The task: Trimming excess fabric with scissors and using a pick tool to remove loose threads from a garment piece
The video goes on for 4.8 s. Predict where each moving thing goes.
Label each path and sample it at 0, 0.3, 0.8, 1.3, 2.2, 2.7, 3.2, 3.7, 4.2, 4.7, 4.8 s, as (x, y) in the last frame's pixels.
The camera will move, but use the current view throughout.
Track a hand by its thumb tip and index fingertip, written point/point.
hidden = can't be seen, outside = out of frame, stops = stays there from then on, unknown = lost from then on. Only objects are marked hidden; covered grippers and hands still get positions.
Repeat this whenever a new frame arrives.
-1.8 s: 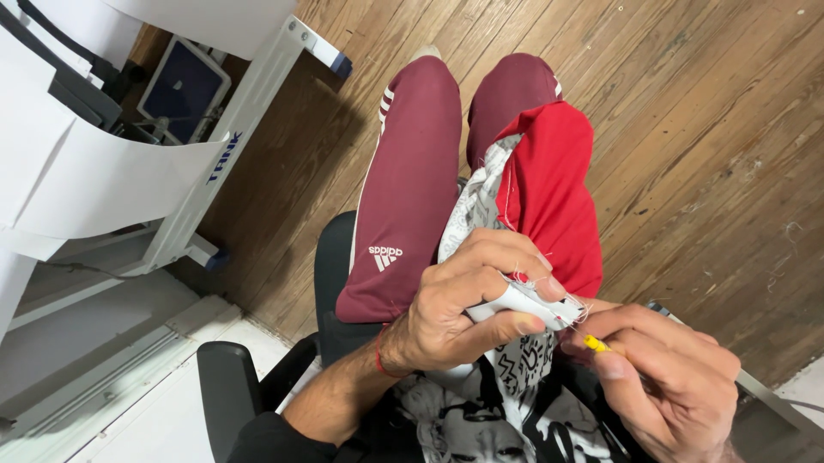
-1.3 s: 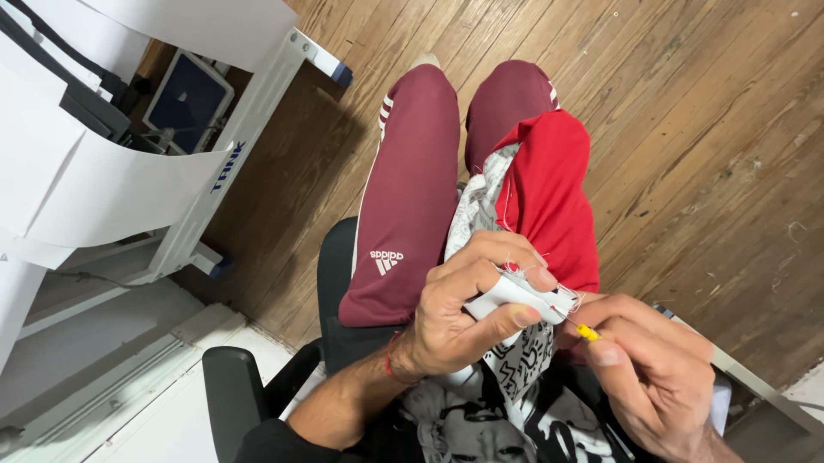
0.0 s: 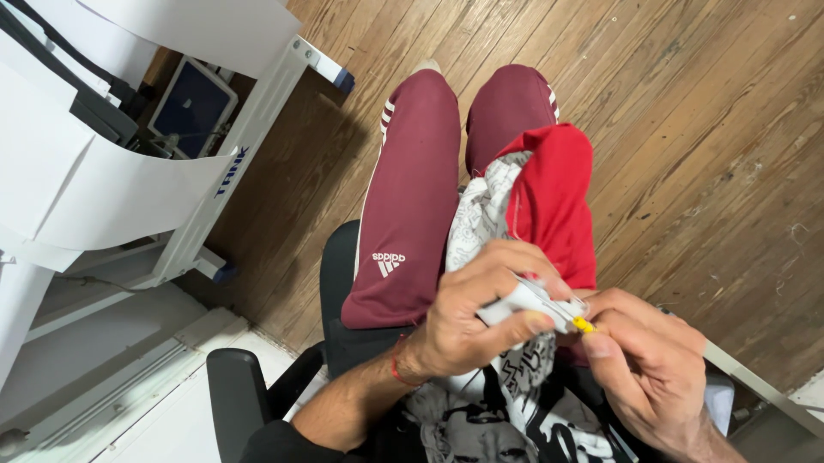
yellow seam ripper: (585, 325) (680, 315) (688, 264) (683, 296) (593, 340) (593, 333) (593, 329) (593, 336) (589, 331) (615, 326) (708, 333)
left hand: (547, 317)/(544, 309) (550, 321)/(540, 316) (565, 321)/(559, 313) (552, 320)/(543, 307) (552, 321)/(536, 310) (555, 319)/(544, 308) (555, 313)/(546, 300) (549, 311)/(531, 304) (557, 316)/(546, 306) (565, 321)/(556, 306) (571, 330)/(561, 312)
right hand: (593, 332)/(583, 358) (651, 328)/(621, 330) (581, 304)/(657, 309) (656, 306)/(624, 310) (607, 349)/(581, 373) (615, 337)/(606, 382) (617, 334)/(609, 384) (612, 342)/(597, 384) (609, 337)/(593, 373) (640, 343)/(599, 361) (647, 356)/(656, 358)

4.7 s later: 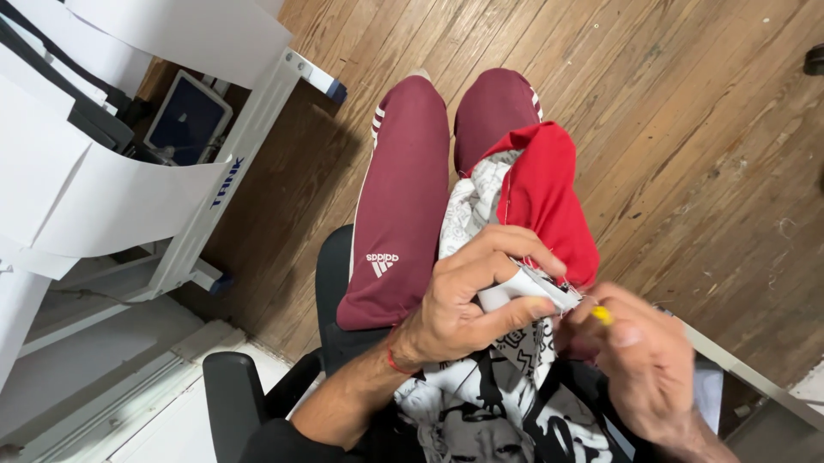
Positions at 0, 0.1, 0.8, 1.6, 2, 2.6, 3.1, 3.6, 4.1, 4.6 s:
red and white printed garment piece: (520, 217) (524, 219) (530, 226) (519, 222) (521, 223) (534, 232) (534, 231) (528, 232) (521, 220) (520, 218)
yellow seam ripper: (601, 315) (688, 317) (661, 249) (585, 340) (583, 335) (583, 328) (682, 318) (673, 281) (605, 337) (581, 335)
left hand: (550, 309)/(543, 296) (557, 318)/(548, 302) (560, 333)/(558, 319) (547, 320)/(533, 309) (548, 318)/(534, 309) (563, 330)/(552, 318) (571, 336)/(555, 321) (570, 335)/(569, 324) (546, 315)/(535, 304) (548, 315)/(540, 304)
right hand: (624, 329)/(588, 351) (631, 341)/(641, 345) (571, 301)/(636, 299) (596, 349)/(597, 379) (601, 342)/(603, 378) (600, 342)/(588, 363) (580, 325)/(651, 346) (577, 309)/(641, 320) (619, 345)/(589, 365) (587, 343)/(584, 365)

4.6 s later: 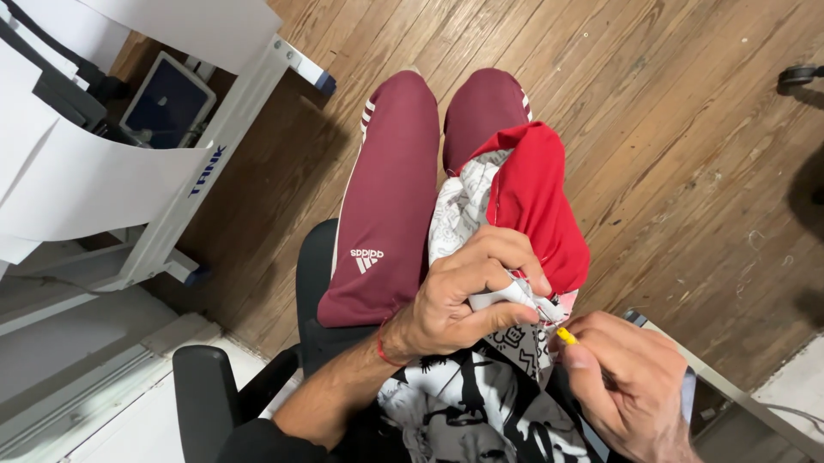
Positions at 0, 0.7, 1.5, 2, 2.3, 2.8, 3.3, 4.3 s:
red and white printed garment piece: (510, 219) (513, 215) (520, 224) (522, 225) (522, 224) (520, 221) (522, 222) (527, 235)
yellow seam ripper: (566, 337) (566, 324) (624, 313) (698, 283) (654, 250) (596, 344) (581, 334) (595, 314)
left hand: (536, 317)/(527, 306) (540, 302)/(530, 296) (550, 310)/(546, 299) (564, 321)/(552, 316) (553, 324)/(545, 317) (548, 317)/(533, 309) (552, 315)/(552, 308) (567, 340)/(553, 328)
right hand: (573, 346)/(568, 367) (578, 336)/(568, 357) (628, 333)/(588, 351) (578, 305)/(654, 322) (569, 296)/(631, 304) (591, 344)/(602, 379) (584, 339)/(604, 378) (599, 330)/(586, 363)

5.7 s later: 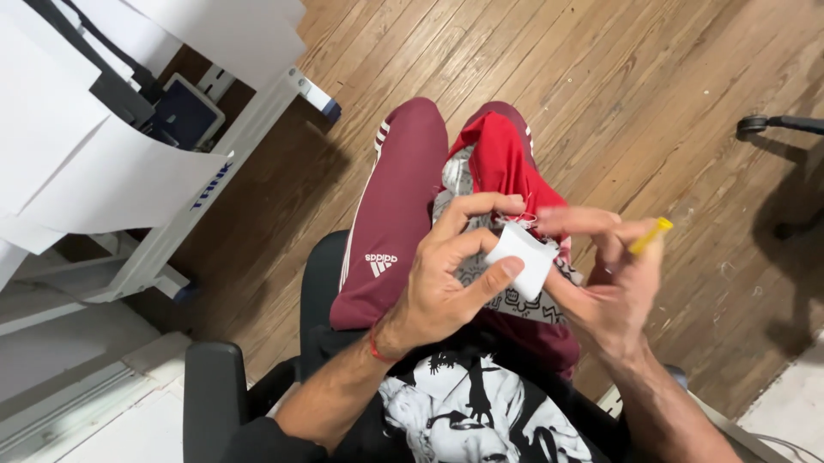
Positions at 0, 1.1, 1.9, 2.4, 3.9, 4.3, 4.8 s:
red and white printed garment piece: (505, 221) (496, 219) (505, 218) (500, 216) (493, 218) (494, 217) (485, 224)
yellow seam ripper: (650, 235) (627, 213) (654, 223) (630, 233) (601, 215) (585, 203) (583, 189)
left hand: (515, 262)/(511, 268) (507, 233)/(495, 204) (540, 254)/(557, 247) (545, 279)/(521, 246) (538, 283)/(506, 239) (480, 231)/(480, 225) (481, 248)/(480, 253)
right hand: (543, 255)/(600, 260) (525, 254)/(582, 246) (588, 252)/(624, 255) (576, 262)/(608, 263) (517, 244)/(571, 239) (498, 249)/(548, 228) (498, 246)/(525, 245)

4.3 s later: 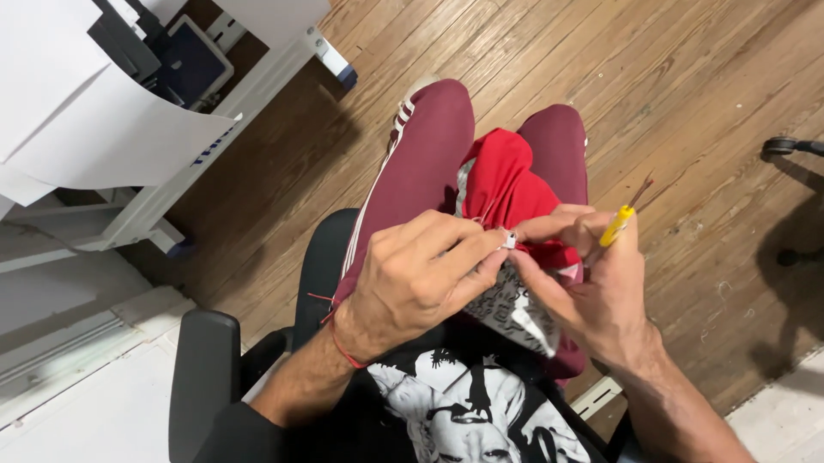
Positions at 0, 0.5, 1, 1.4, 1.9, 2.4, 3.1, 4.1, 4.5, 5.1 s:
red and white printed garment piece: (518, 226) (507, 234) (524, 232) (530, 221) (558, 225) (566, 238) (565, 241) (557, 231) (550, 223) (553, 224)
yellow seam ripper: (617, 225) (622, 213) (669, 224) (564, 320) (572, 344) (567, 333) (564, 322) (553, 300) (553, 294) (556, 304)
left hand: (501, 242)/(503, 236) (500, 260)/(497, 264) (496, 249)/(499, 251) (505, 250)/(510, 253) (510, 260)/(510, 259) (522, 272)/(521, 271) (527, 277)/(527, 275) (526, 261)/(520, 264) (527, 255)/(523, 257) (517, 251)/(518, 250)
right hand: (514, 258)/(572, 246) (518, 260)/(547, 263) (598, 280)/(612, 242) (555, 323)/(565, 326) (564, 355)/(588, 357) (561, 333)/(576, 353) (562, 329)/(559, 340) (553, 309)/(558, 330) (558, 304)/(557, 326) (561, 316)/(557, 330)

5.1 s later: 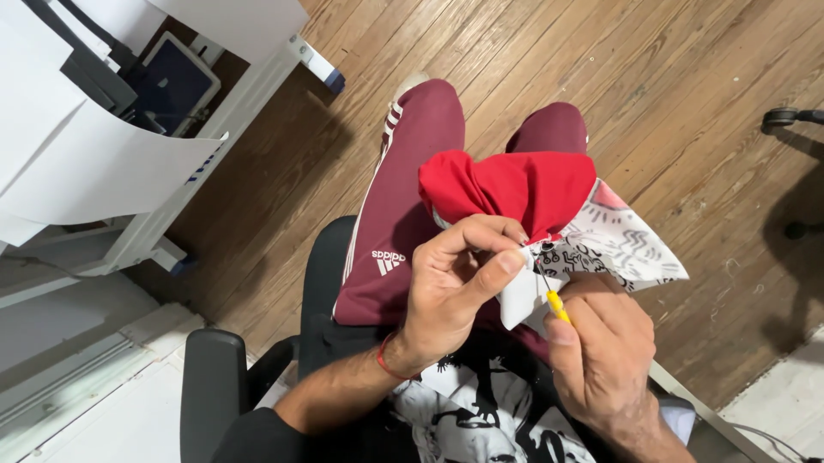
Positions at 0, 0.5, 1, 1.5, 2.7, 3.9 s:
red and white printed garment piece: (548, 229) (548, 231) (551, 232) (546, 227) (532, 225) (545, 231)
yellow seam ripper: (558, 307) (556, 306) (553, 301) (548, 293) (674, 265) (710, 210)
left hand: (513, 259)/(514, 257) (514, 259)/(515, 258) (522, 271)/(521, 271) (520, 269)/(518, 269) (520, 266)/(520, 259) (570, 258)/(571, 193)
right hand: (563, 320)/(561, 333) (561, 321)/(566, 336) (558, 316)/(561, 338) (552, 309)/(560, 332) (563, 269)/(625, 282) (583, 232)/(658, 241)

